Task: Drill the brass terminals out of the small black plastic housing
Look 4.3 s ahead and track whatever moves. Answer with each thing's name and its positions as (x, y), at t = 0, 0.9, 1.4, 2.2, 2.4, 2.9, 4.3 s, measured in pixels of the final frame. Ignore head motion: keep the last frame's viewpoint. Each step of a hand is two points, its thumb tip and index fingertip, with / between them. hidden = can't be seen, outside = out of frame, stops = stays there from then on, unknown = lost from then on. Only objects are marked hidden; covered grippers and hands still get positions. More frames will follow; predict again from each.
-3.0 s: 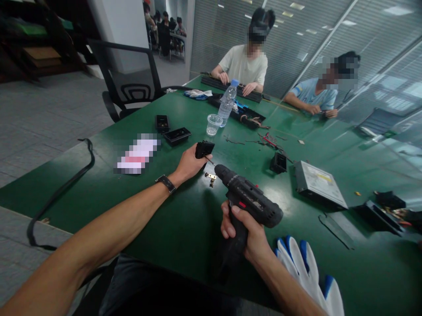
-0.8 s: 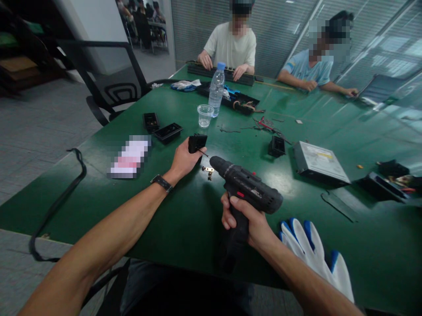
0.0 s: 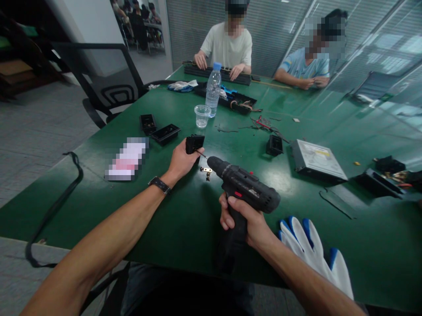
black cordless drill: (243, 190) (244, 190) (245, 190) (244, 190) (244, 189) (245, 190) (243, 169)
small black plastic housing: (194, 144) (195, 144) (194, 144) (194, 144) (194, 144) (194, 144) (193, 134)
left hand: (202, 151)/(198, 147) (203, 150)/(199, 146) (203, 151)/(199, 147) (203, 150)/(198, 147) (203, 150)/(198, 147) (202, 150)/(198, 147) (202, 139)/(198, 136)
right hand: (232, 201)/(227, 206) (232, 200)/(226, 205) (232, 201)/(225, 205) (231, 200)/(223, 206) (231, 200)/(223, 206) (231, 200)/(224, 206) (232, 175)/(224, 182)

